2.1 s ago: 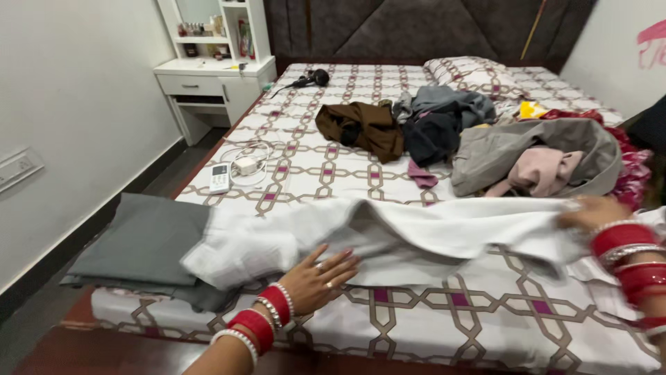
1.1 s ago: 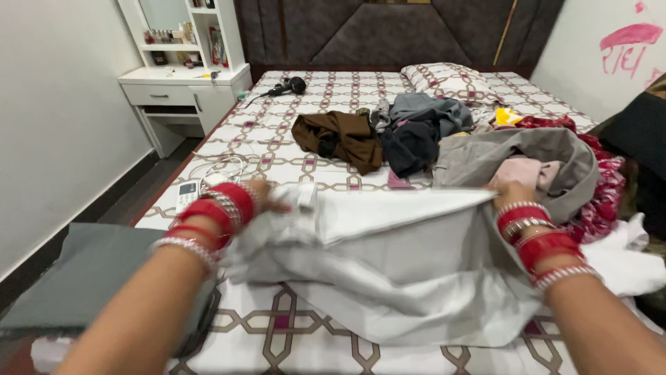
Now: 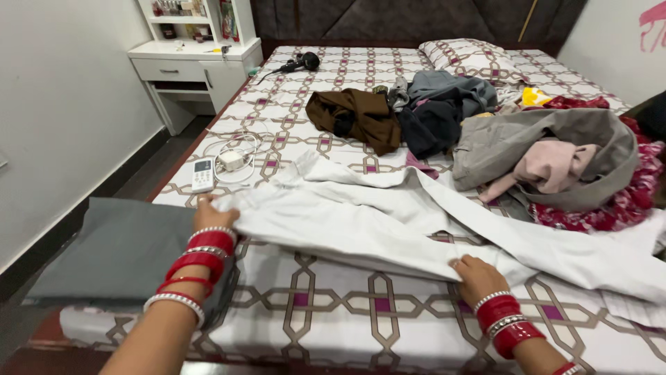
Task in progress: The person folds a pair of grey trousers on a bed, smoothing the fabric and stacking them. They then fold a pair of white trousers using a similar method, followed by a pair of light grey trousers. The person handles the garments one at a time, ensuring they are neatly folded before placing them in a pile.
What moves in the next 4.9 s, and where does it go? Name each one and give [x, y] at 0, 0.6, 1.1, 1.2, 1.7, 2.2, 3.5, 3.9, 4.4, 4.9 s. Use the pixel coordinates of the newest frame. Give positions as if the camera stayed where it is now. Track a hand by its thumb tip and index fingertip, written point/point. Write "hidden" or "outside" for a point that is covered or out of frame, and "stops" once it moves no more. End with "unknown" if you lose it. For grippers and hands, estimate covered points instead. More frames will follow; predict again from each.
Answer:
white trousers: [385, 224] [399, 259] [391, 253] [385, 255] [389, 255] [393, 256] [386, 244] [398, 257] [406, 260] [405, 266]
left hand: [239, 213]/[218, 199] [234, 281]/[225, 266] [327, 265]/[309, 244] [298, 263]/[280, 241] [303, 259]/[279, 240] [390, 264]/[366, 239] [392, 255]/[372, 232] stops
right hand: [465, 278]/[452, 263] [539, 330]/[525, 317] [361, 300]/[368, 269] [403, 283]/[415, 257] [393, 281]/[403, 256] [483, 259]/[486, 254] [455, 237]/[464, 210] [616, 263]/[639, 254] outside [610, 252]/[656, 233]

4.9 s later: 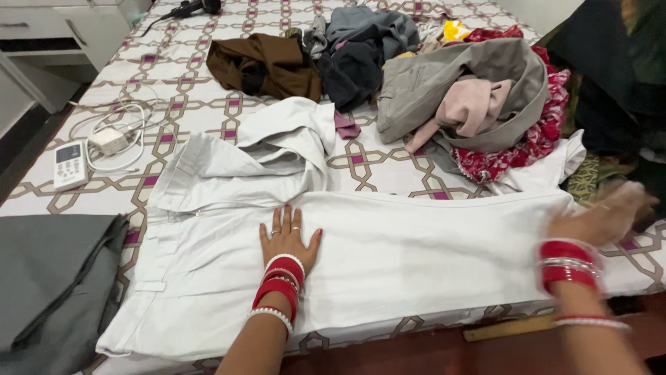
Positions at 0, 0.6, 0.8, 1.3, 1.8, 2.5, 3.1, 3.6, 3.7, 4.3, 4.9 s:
white trousers: [333, 237] [333, 240] [333, 239] [335, 230] [319, 232] [331, 215] [317, 217] [307, 235] [304, 234] [295, 233] [307, 229]
left hand: [318, 231]/[295, 208] [317, 232]/[299, 208] [318, 231]/[298, 207] [318, 245]/[307, 220] [244, 229]/[239, 227] [303, 182]/[302, 163] [329, 264]/[320, 224] [189, 253]/[162, 244] [193, 248]/[165, 239] [209, 213]/[199, 216] [199, 220]/[195, 223]
right hand: [525, 190]/[565, 166] [507, 235]/[516, 214] [511, 218]/[528, 199] [333, 245]/[339, 217] [332, 241]/[341, 213] [331, 234]/[343, 204] [328, 238]/[337, 205] [320, 240]/[340, 213] [315, 245]/[334, 217] [299, 242]/[305, 208] [234, 240]/[240, 205]

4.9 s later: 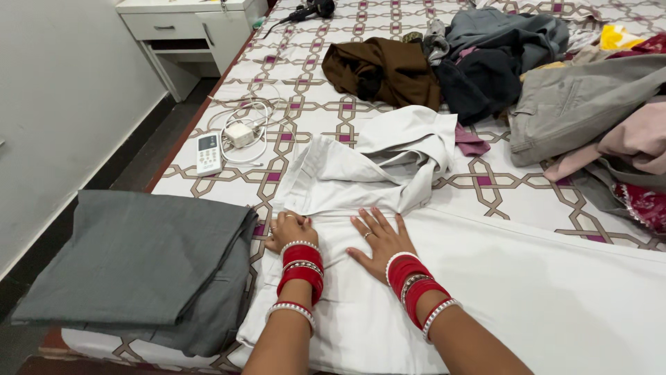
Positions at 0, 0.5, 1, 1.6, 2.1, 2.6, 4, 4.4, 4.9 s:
white trousers: [418, 250] [421, 249] [422, 246] [427, 251] [413, 261] [393, 269] [407, 278] [404, 275] [396, 275]
left hand: [308, 222]/[305, 225] [299, 221]/[288, 213] [295, 212]/[290, 219] [292, 222]/[258, 214] [290, 240]/[260, 215] [274, 234]/[272, 218] [413, 250]/[398, 230] [425, 259]/[396, 228] [456, 274]/[427, 239]
right hand: [347, 250]/[354, 215] [349, 250]/[355, 216] [349, 249]/[355, 215] [378, 270]/[384, 239] [403, 270]/[420, 241] [310, 303]/[321, 264] [407, 276]/[415, 243] [586, 299]/[594, 273] [483, 305]/[485, 269]

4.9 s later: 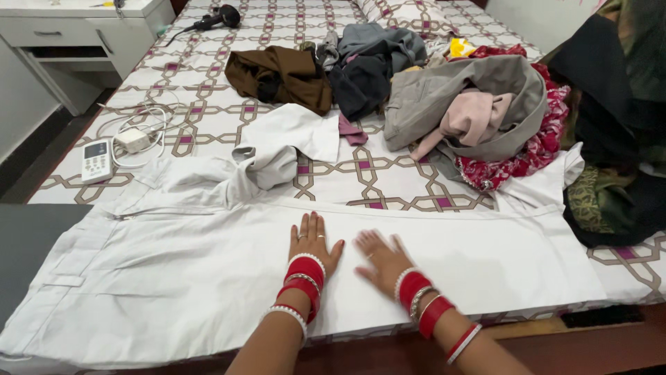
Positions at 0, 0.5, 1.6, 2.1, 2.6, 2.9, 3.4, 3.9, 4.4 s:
white trousers: [291, 250] [284, 252] [283, 251] [287, 250] [283, 245] [276, 245] [274, 236] [279, 241] [270, 260]
left hand: [340, 241]/[316, 214] [342, 241]/[317, 213] [339, 246]/[317, 221] [213, 266]/[188, 246] [295, 255]/[286, 230] [193, 245]/[172, 225] [214, 170]/[221, 152] [219, 170]/[224, 162] [187, 243]/[193, 223]
right hand: [367, 265]/[369, 235] [544, 234]/[563, 218] [507, 266]/[523, 238] [297, 263]/[304, 233] [296, 260]/[301, 229] [290, 249]/[299, 221] [286, 232]/[299, 205] [288, 229]/[300, 202] [290, 234]/[306, 214]

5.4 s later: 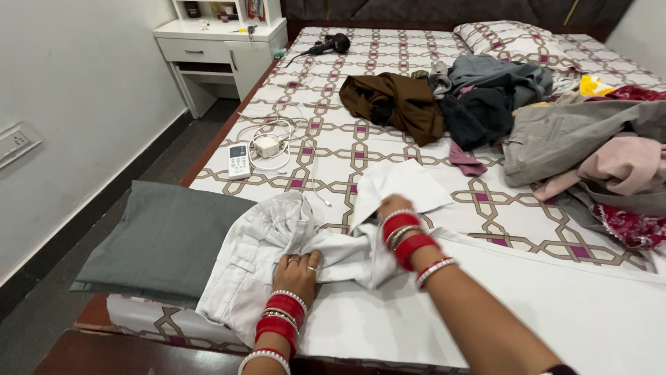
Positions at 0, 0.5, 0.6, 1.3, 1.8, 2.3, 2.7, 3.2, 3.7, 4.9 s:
white trousers: [380, 292] [405, 279] [404, 281] [403, 285] [398, 281] [402, 281] [418, 280] [428, 286] [419, 290] [440, 309]
left hand: [311, 275]/[315, 251] [308, 272]/[315, 249] [308, 272]/[315, 249] [304, 278]/[311, 253] [306, 281]/[311, 252] [306, 280]/[311, 253] [309, 282]/[313, 254] [307, 283]/[312, 258] [303, 272]/[311, 257] [236, 306]/[252, 280]
right hand: [383, 206]/[387, 205] [576, 239]/[562, 225] [570, 263]/[554, 246] [578, 214]/[543, 214] [524, 212]/[514, 208] [564, 178]/[558, 174] outside outside [622, 279]/[636, 268] [463, 345]/[444, 324]

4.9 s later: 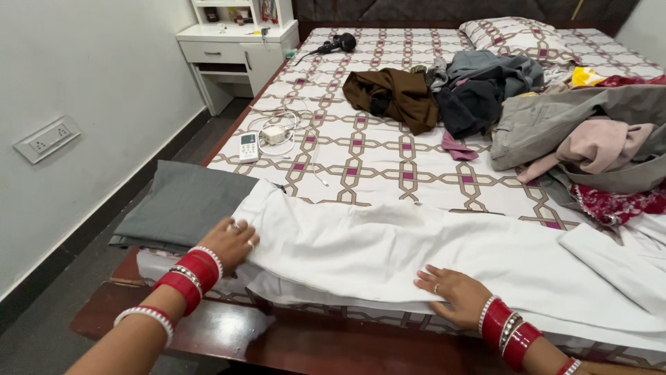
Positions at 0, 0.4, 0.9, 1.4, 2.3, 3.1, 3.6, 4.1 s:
white trousers: [411, 260] [414, 258] [411, 258] [414, 260] [414, 254] [405, 246] stops
left hand: [239, 255]/[252, 236] [330, 225]/[325, 225] [388, 217]/[400, 207] [366, 210]/[377, 205] [306, 215]/[287, 188] [230, 186]/[217, 178] [236, 205]/[208, 201] [234, 220]/[204, 219]
right hand: [431, 291]/[417, 276] [464, 253]/[476, 234] [460, 252]/[474, 230] [458, 253]/[472, 232] [462, 251]/[475, 231] [409, 245]/[419, 224] [391, 266]/[394, 233] [391, 291]/[370, 267]

